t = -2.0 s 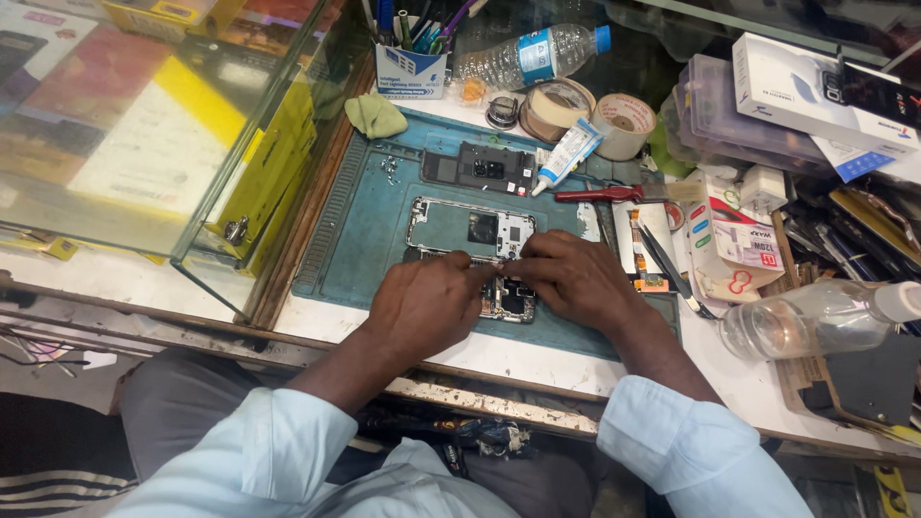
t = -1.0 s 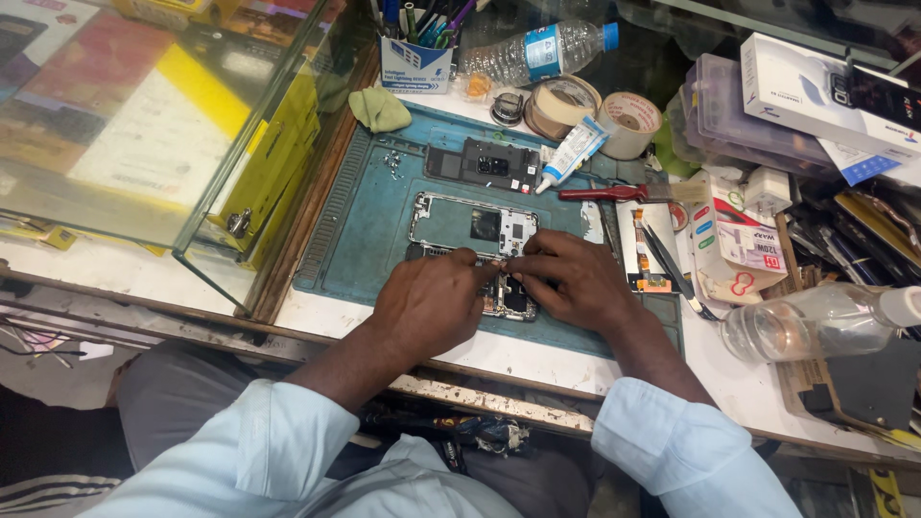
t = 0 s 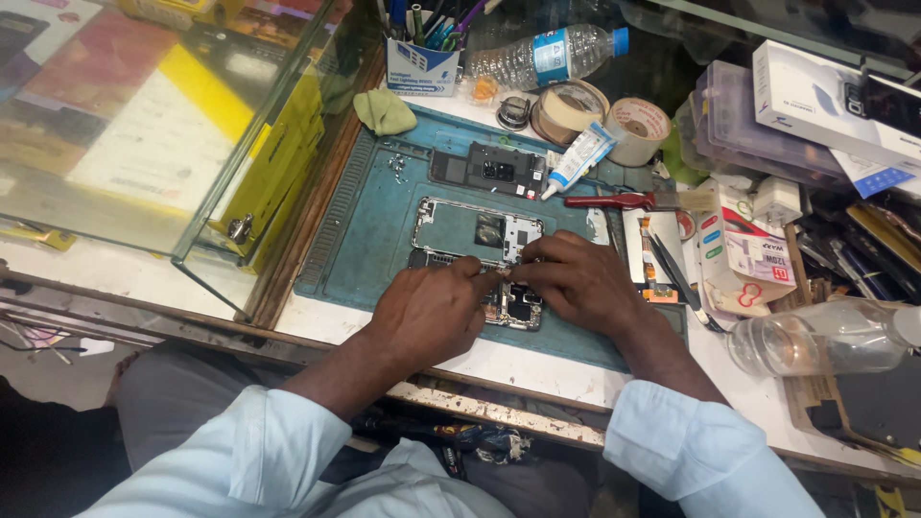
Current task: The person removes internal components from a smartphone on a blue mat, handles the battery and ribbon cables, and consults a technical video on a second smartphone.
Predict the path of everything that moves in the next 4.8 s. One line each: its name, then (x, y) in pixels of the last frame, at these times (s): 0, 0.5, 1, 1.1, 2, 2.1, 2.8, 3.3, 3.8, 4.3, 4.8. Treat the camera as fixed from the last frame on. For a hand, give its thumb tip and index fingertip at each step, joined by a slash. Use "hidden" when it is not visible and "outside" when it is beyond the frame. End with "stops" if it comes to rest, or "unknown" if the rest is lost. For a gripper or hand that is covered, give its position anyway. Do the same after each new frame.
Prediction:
silver phone midframe: (478, 232) (478, 232) (478, 232) (478, 232) (478, 232) (478, 232) (478, 232) (476, 233) (486, 256) (486, 296) (484, 292)
left hand: (473, 307)/(500, 274) (475, 309)/(494, 276) (478, 306)/(494, 278) (477, 306)/(495, 278) (475, 306)/(488, 284) (474, 307)/(485, 285) (472, 307)/(493, 279) (484, 312)/(491, 287) (473, 302)/(486, 247) (471, 299)/(475, 247) (463, 285)/(467, 241)
right hand: (534, 284)/(514, 273) (530, 285)/(517, 272) (527, 285)/(516, 273) (526, 285)/(515, 273) (528, 290)/(510, 276) (529, 287)/(512, 275) (521, 286)/(512, 275) (532, 241)/(521, 192) (551, 275)/(535, 232) (544, 398)/(526, 353) (620, 486)/(608, 442)

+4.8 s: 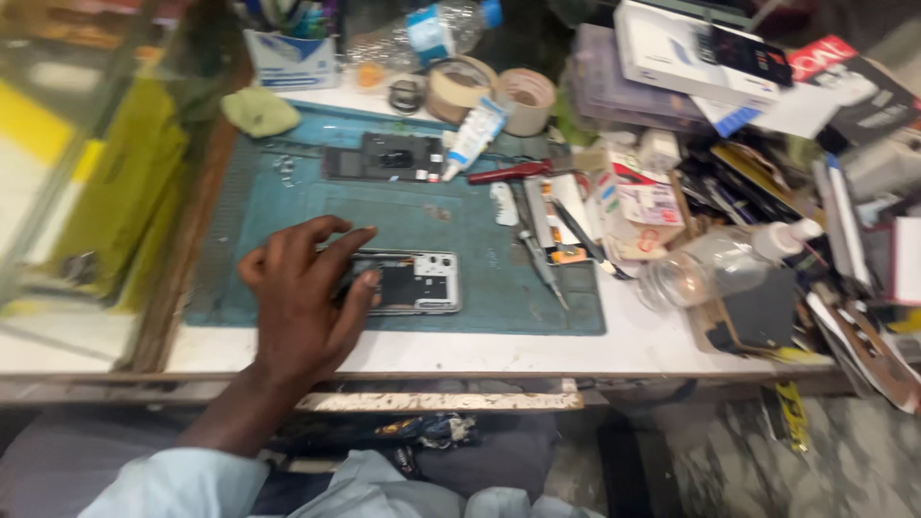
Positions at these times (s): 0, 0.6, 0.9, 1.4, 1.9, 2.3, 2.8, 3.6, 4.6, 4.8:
black smartphone: hidden (660, 390) (659, 346) (651, 331) stops
left hand: (374, 279)/(370, 234) (377, 278)/(370, 237) (382, 279)/(375, 236) (387, 321)/(375, 217) (357, 325)/(381, 224) (349, 332)/(385, 232) (354, 329)/(378, 248) (379, 303)/(385, 240) (399, 261)/(404, 251) (401, 282)/(401, 250)
right hand: (561, 438)/(547, 401) (677, 432)/(658, 408) (661, 376)/(656, 375) (631, 358)/(627, 377) (441, 322)/(442, 227) (444, 322)/(428, 216) (444, 327)/(419, 217) (443, 321)/(419, 233) (442, 324)/(424, 235) (444, 331)/(424, 237)

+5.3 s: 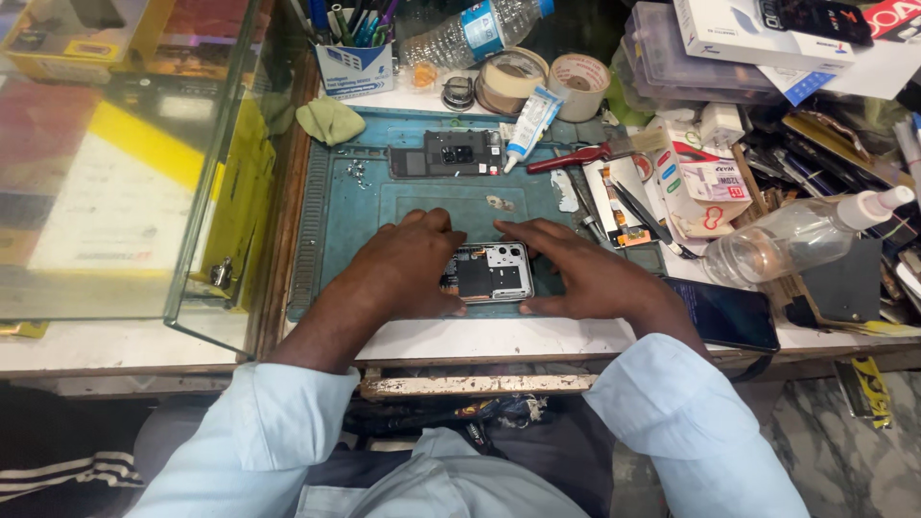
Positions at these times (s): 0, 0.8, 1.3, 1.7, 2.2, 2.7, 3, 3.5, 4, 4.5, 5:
opened smartphone body with battery: (471, 273) (463, 277) (468, 253) (491, 209) (467, 241) (474, 249) (479, 249) (479, 249) (479, 249) (472, 251) (465, 251)
silver phone midframe: (475, 273) (467, 277) (472, 252) (491, 204) (465, 237) (472, 244) (477, 244) (477, 245) (477, 245) (470, 247) (461, 247)
left hand: (456, 317)/(462, 242) (469, 269)/(456, 249) (472, 240)/(471, 234) (480, 203)/(473, 196) (394, 215)/(471, 203) (372, 229)/(483, 207) (379, 228)/(485, 210) (403, 219)/(488, 208) (429, 221)/(490, 206) (429, 223)/(458, 198) (426, 220)/(441, 202)
right hand: (523, 317)/(493, 222) (524, 317)/(491, 221) (517, 290)/(537, 196) (475, 290)/(549, 189) (465, 314)/(515, 212) (481, 316)/(499, 234) (488, 313)/(503, 228) (488, 316)/(501, 230) (485, 322)/(500, 229) (486, 322)/(480, 254) (504, 302)/(488, 261)

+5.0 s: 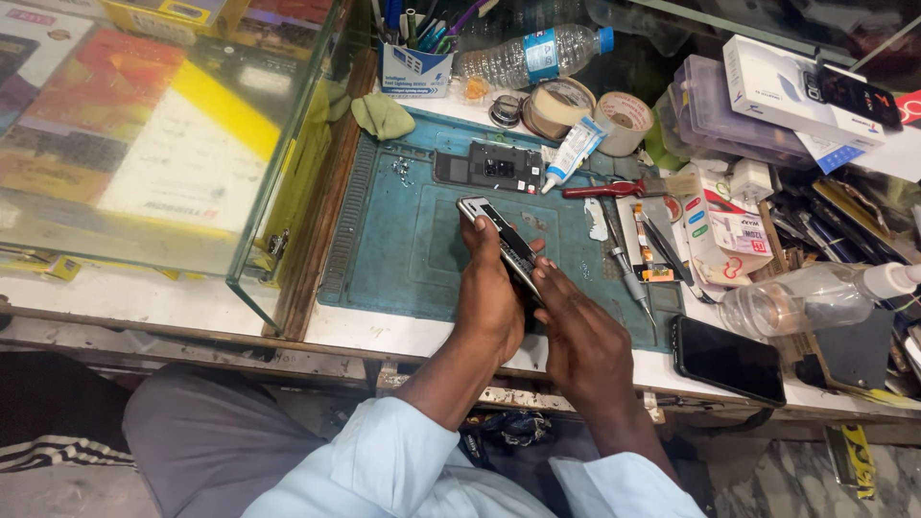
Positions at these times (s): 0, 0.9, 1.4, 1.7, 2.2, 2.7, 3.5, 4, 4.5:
opened smartphone body with battery: (509, 256) (502, 261) (507, 254) (502, 250) (503, 248) (511, 266) (519, 287) (514, 292) (507, 276)
silver phone midframe: (507, 252) (499, 256) (505, 249) (501, 246) (502, 243) (511, 262) (521, 283) (517, 288) (511, 274)
left hand: (477, 222)/(485, 208) (453, 223)/(511, 224) (447, 215)/(511, 207) (446, 212)/(515, 195) (452, 203)/(521, 188) (479, 212)/(519, 227) (502, 221)/(533, 240) (519, 227)/(542, 243) (552, 229)/(528, 250)
right hand: (542, 310)/(537, 268) (558, 308)/(541, 271) (593, 283)/(569, 309) (562, 284)/(553, 323) (548, 300)/(543, 335) (565, 267)/(567, 305) (577, 214)/(546, 234) (560, 212)/(538, 236) (571, 206)/(561, 235)

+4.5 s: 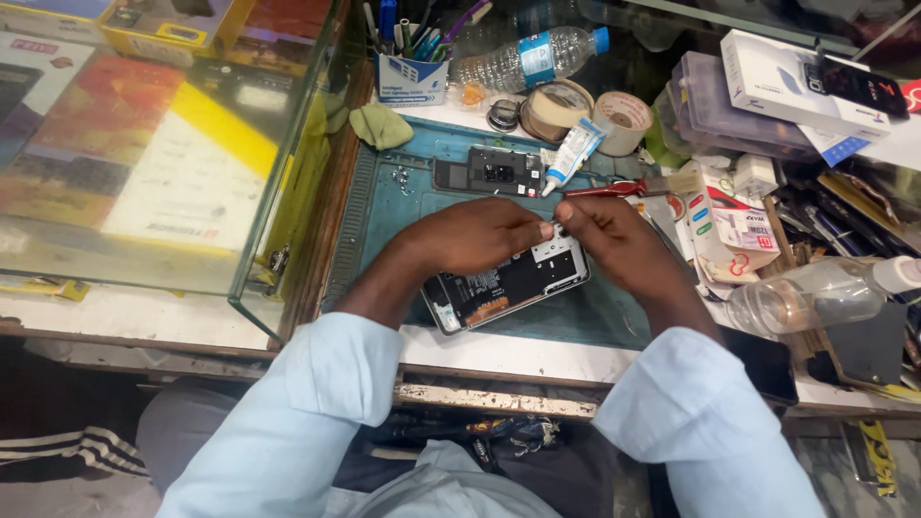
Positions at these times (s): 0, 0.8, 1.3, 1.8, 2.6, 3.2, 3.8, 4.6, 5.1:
opened smartphone body with battery: (504, 279) (517, 269) (521, 277) (521, 271) (521, 269) (521, 269) (520, 269) (517, 269) (507, 267)
silver phone midframe: (508, 278) (522, 265) (525, 274) (524, 269) (524, 266) (524, 266) (524, 266) (521, 266) (511, 264)
left hand: (546, 231)/(524, 253) (514, 270)/(507, 264) (517, 278)/(513, 273) (523, 276)/(515, 273) (524, 272)/(518, 269) (525, 272)/(516, 268) (523, 274)/(518, 266) (510, 267)/(512, 257) (454, 261)/(467, 244)
right hand: (565, 207)/(557, 236) (558, 271)/(548, 253) (545, 286)/(538, 264) (555, 286)/(556, 272) (551, 282)/(548, 263) (554, 282)/(556, 264) (550, 287)/(563, 261) (568, 278)/(554, 259) (573, 276)/(558, 260)

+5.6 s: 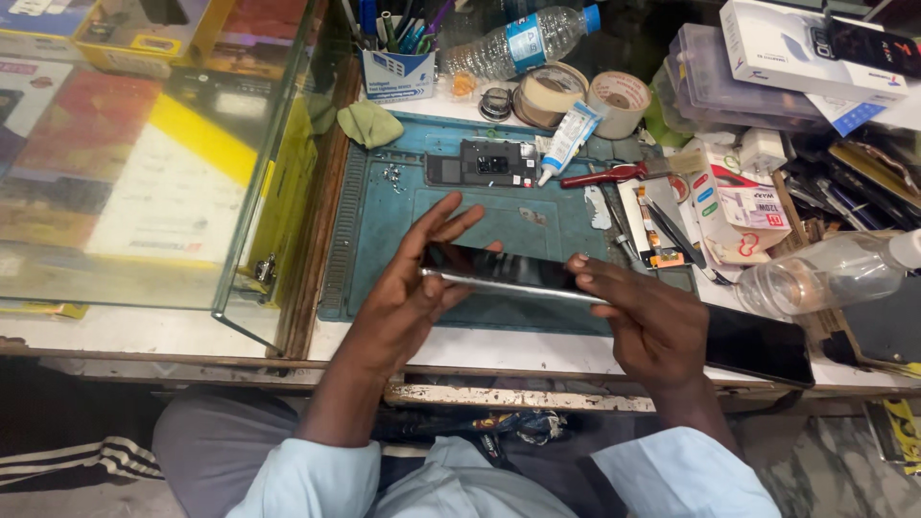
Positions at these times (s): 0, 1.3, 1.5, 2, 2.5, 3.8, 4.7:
opened smartphone body with battery: (514, 276) (491, 277) (486, 277) (499, 266) (503, 250) (550, 248) (518, 285)
silver phone midframe: (514, 285) (491, 277) (486, 277) (499, 266) (503, 246) (553, 245) (522, 284)
left hand: (430, 274)/(457, 198) (476, 274)/(468, 266) (477, 270)/(468, 262) (500, 267)/(492, 251) (529, 257)/(518, 222) (512, 269)/(518, 247) (492, 281)/(509, 271)
right hand: (594, 296)/(584, 278) (498, 283)/(505, 274) (496, 287)/(502, 270) (501, 283)/(504, 256) (527, 265)/(524, 251) (633, 234)/(609, 218) (537, 291)/(534, 278)

